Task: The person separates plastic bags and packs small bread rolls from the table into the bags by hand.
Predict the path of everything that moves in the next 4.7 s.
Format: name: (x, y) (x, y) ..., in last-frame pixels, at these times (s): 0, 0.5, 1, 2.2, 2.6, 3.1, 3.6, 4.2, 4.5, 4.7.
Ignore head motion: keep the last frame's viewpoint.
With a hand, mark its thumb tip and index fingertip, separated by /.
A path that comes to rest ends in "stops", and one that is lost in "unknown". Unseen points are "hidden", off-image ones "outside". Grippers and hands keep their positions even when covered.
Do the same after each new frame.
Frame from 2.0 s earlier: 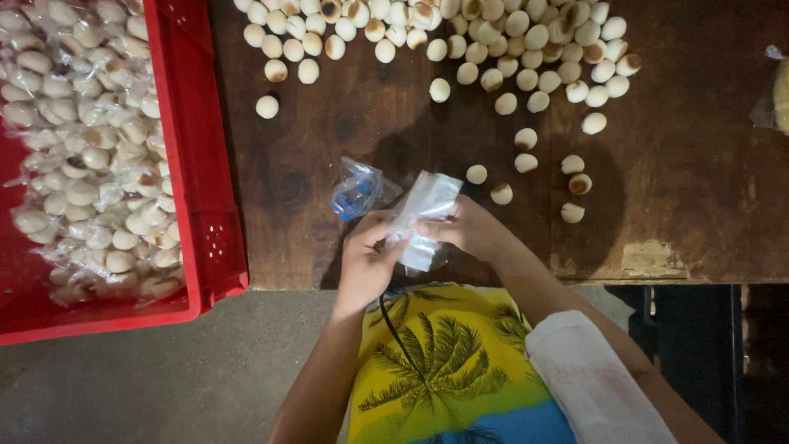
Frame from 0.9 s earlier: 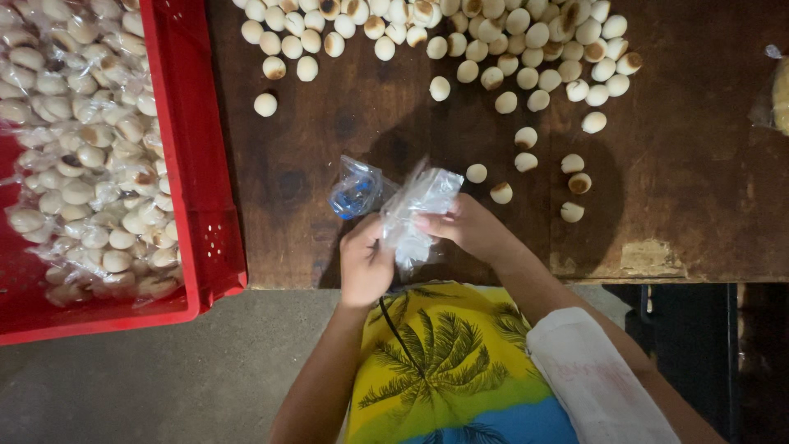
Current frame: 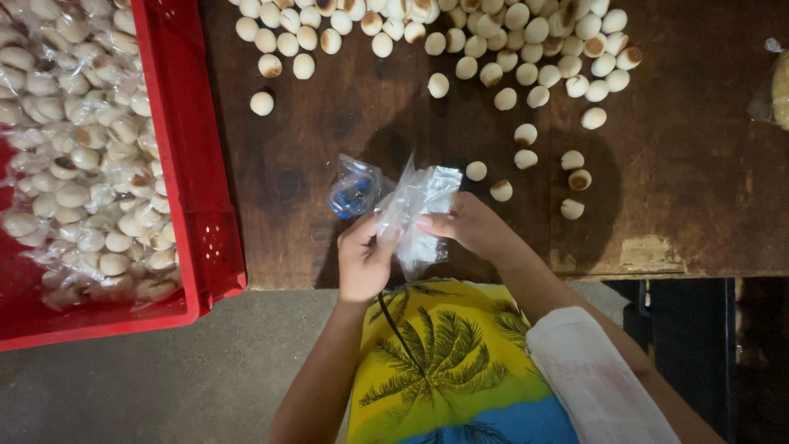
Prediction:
bunch of clear plastic bags: (418, 215) (394, 206) (370, 214) (420, 229) (423, 231) (417, 228) (417, 227) (420, 224) (409, 219) (404, 211)
left hand: (395, 224)/(399, 206) (336, 217)/(324, 199) (307, 187)/(332, 176) (407, 230)/(408, 226) (434, 255)/(420, 227) (402, 228)/(404, 228) (404, 234)/(405, 229) (390, 232)/(415, 223) (366, 228)/(376, 204) (344, 221)/(338, 193)
right hand: (421, 220)/(413, 217) (439, 235)/(428, 204) (431, 237)/(422, 241) (426, 228)/(418, 226) (422, 228)/(416, 220) (428, 227)/(418, 223) (431, 230)/(418, 221) (439, 234)/(425, 223) (454, 233)/(446, 230) (458, 235)/(455, 232)

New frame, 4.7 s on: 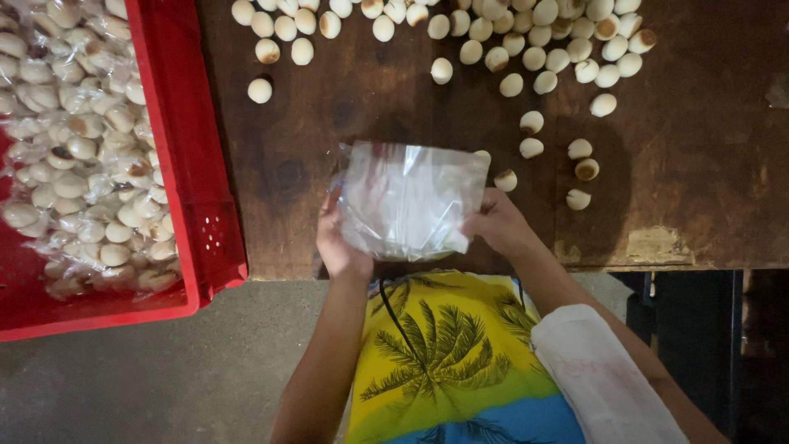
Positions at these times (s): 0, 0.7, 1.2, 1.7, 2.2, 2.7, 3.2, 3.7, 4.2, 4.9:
bunch of clear plastic bags: (407, 201) (363, 201) (357, 221) (372, 219) (382, 227) (380, 226) (378, 228) (363, 262) hidden hidden
small folded packet of plastic bags: hidden (436, 180) (445, 197) stops
clear plastic bag: hidden hidden hidden hidden hidden hidden (424, 180) (456, 212) (420, 183) (399, 216)
left hand: (345, 212)/(339, 183) (318, 179)/(319, 177) (342, 200)/(344, 198) (356, 195)/(357, 194) (367, 206)/(369, 203) (383, 210)/(378, 193) (312, 182)/(325, 188) (411, 216)/(408, 190) (389, 194)/(377, 205) (376, 228)/(383, 191)
right hand: (462, 226)/(459, 223) (445, 231)/(437, 232) (491, 279)/(474, 253) (520, 367)/(515, 355) (467, 341)/(457, 296) (404, 232)/(414, 180) (465, 147)/(463, 163) (457, 176)/(454, 163) (433, 211)/(429, 205) (502, 154)/(520, 124)

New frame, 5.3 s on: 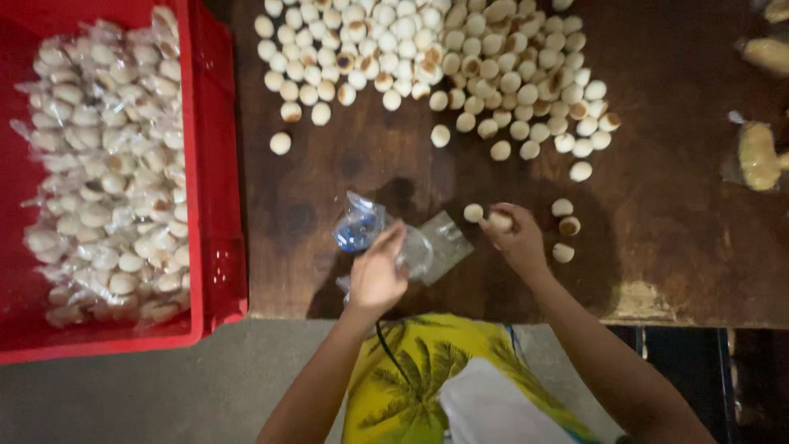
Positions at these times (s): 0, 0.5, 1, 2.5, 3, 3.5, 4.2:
bunch of clear plastic bags: (355, 291) (385, 310) hidden (385, 308) (344, 326) (300, 344) (348, 268)
clear plastic bag: (412, 254) (420, 244) (438, 279) (418, 284) (410, 281) (292, 203) hidden
left hand: (396, 268)/(399, 230) (411, 255)/(425, 213) (424, 280)/(426, 250) (422, 269)/(419, 213) (427, 283)/(424, 269) (295, 290)/(288, 279) (339, 227)/(316, 235)
right hand: (485, 224)/(495, 210) (435, 267)/(423, 219) (443, 260)/(458, 253) (417, 253)/(412, 248) (416, 264)/(422, 263) (338, 203)/(335, 202) (426, 221)/(419, 219)

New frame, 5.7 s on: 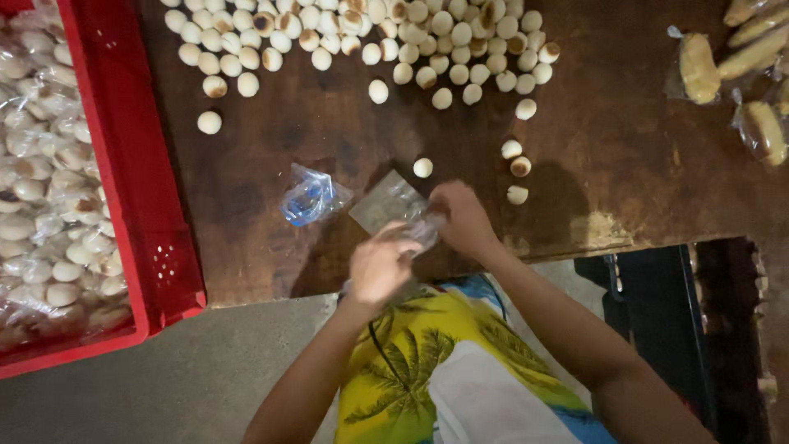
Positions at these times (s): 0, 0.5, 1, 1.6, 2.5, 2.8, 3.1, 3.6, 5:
bunch of clear plastic bags: (392, 296) (362, 276) (331, 254) (284, 268) (351, 270) (378, 285) (370, 298) (326, 278) (348, 268)
clear plastic bag: (418, 231) (374, 245) (391, 226) (382, 215) (407, 219) (404, 226) (384, 260) (387, 246) hidden
small round bread roll: (512, 149) (508, 171) (398, 223) hidden hidden hidden hidden hidden hidden
small browned bread roll: (520, 166) (474, 198) (417, 236) hidden hidden hidden hidden hidden hidden
small round bread roll: (518, 195) (484, 219) (441, 248) hidden hidden hidden hidden hidden hidden
left hand: (401, 254)/(411, 245) (352, 250)/(357, 216) (384, 236)/(387, 190) (374, 230)/(349, 197) (388, 233)/(396, 228) (365, 237)/(366, 237) (370, 241)/(375, 240) (388, 245)/(379, 211) (319, 226)/(302, 222)
right hand: (431, 217)/(431, 204) (489, 191)/(497, 170) (433, 220)/(411, 199) (400, 236)/(401, 218) (428, 216)/(416, 215) (418, 237)/(403, 234) (415, 239)/(407, 237) (386, 230)/(383, 226) (335, 235)/(337, 230)

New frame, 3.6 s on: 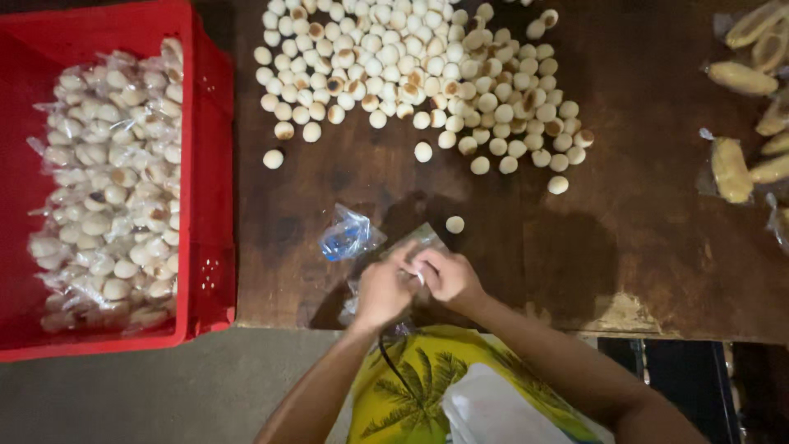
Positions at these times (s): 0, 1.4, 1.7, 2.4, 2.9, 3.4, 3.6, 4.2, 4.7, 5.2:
bunch of clear plastic bags: (355, 302) (382, 291) (393, 285) (386, 316) (362, 325) (301, 306) (299, 303) (305, 300) (309, 298) (318, 273)
clear plastic bag: hidden hidden (416, 234) (411, 267) (397, 260) (365, 271) (369, 267) (400, 263) (392, 252) (418, 246)
small round bread roll: (480, 165) (480, 165) (480, 165) (480, 165) (480, 165) (469, 165) (464, 172) (399, 246) hidden hidden
small round bread roll: (508, 164) (508, 164) (508, 164) (508, 164) (508, 164) (480, 201) (468, 216) (429, 268) hidden hidden
small round bread roll: (497, 146) (497, 146) (497, 146) (497, 146) (497, 146) (484, 149) (471, 156) (412, 247) hidden hidden
left hand: (417, 281)/(413, 249) (367, 247)/(352, 242) (347, 228)/(348, 242) (404, 266)/(393, 268) (367, 277)/(376, 257) (347, 277)/(353, 249) (350, 275)/(356, 245) (384, 269)/(391, 222) (378, 264)/(375, 228) (399, 255)/(395, 247)
right hand: (418, 266)/(415, 262) (375, 261)/(376, 257) (440, 232)/(442, 228) (414, 262)/(408, 252) (418, 242)/(413, 228) (456, 173)/(473, 162) (453, 180)/(464, 162) (426, 246)/(404, 235) (408, 267)/(406, 255) (426, 230)/(421, 222)

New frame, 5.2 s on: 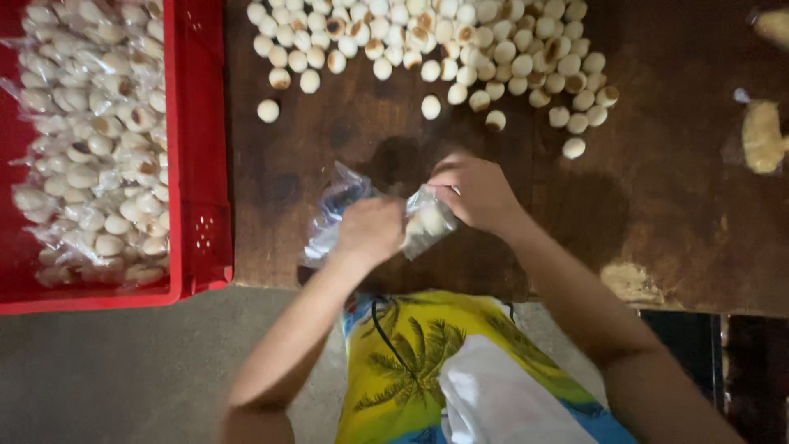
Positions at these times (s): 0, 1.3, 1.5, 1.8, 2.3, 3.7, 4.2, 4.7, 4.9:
bunch of clear plastic bags: (320, 241) (411, 283) (396, 293) (373, 302) (382, 307) (370, 253) (378, 272) (353, 272) (344, 272)
clear plastic bag: (425, 216) (433, 253) (411, 253) (408, 268) (412, 259) hidden hidden hidden hidden
clear plastic bag: hidden hidden hidden hidden hidden (409, 208) (419, 225) (410, 219) (414, 210)
left hand: (405, 225)/(402, 216) (396, 221)/(404, 225) (404, 230)/(401, 223) (410, 252)/(410, 202) (407, 258)/(411, 245) (321, 190)/(347, 199) (403, 229)/(397, 232) (396, 231)/(384, 235) (402, 230)/(390, 237)
right hand: (435, 199)/(429, 191) (448, 219)/(440, 223) (439, 243)/(432, 239) (400, 235)/(398, 231) (409, 239)/(411, 233) (451, 190)/(451, 185) (439, 205)/(443, 178) (432, 219)/(435, 206) (426, 223)/(421, 210)

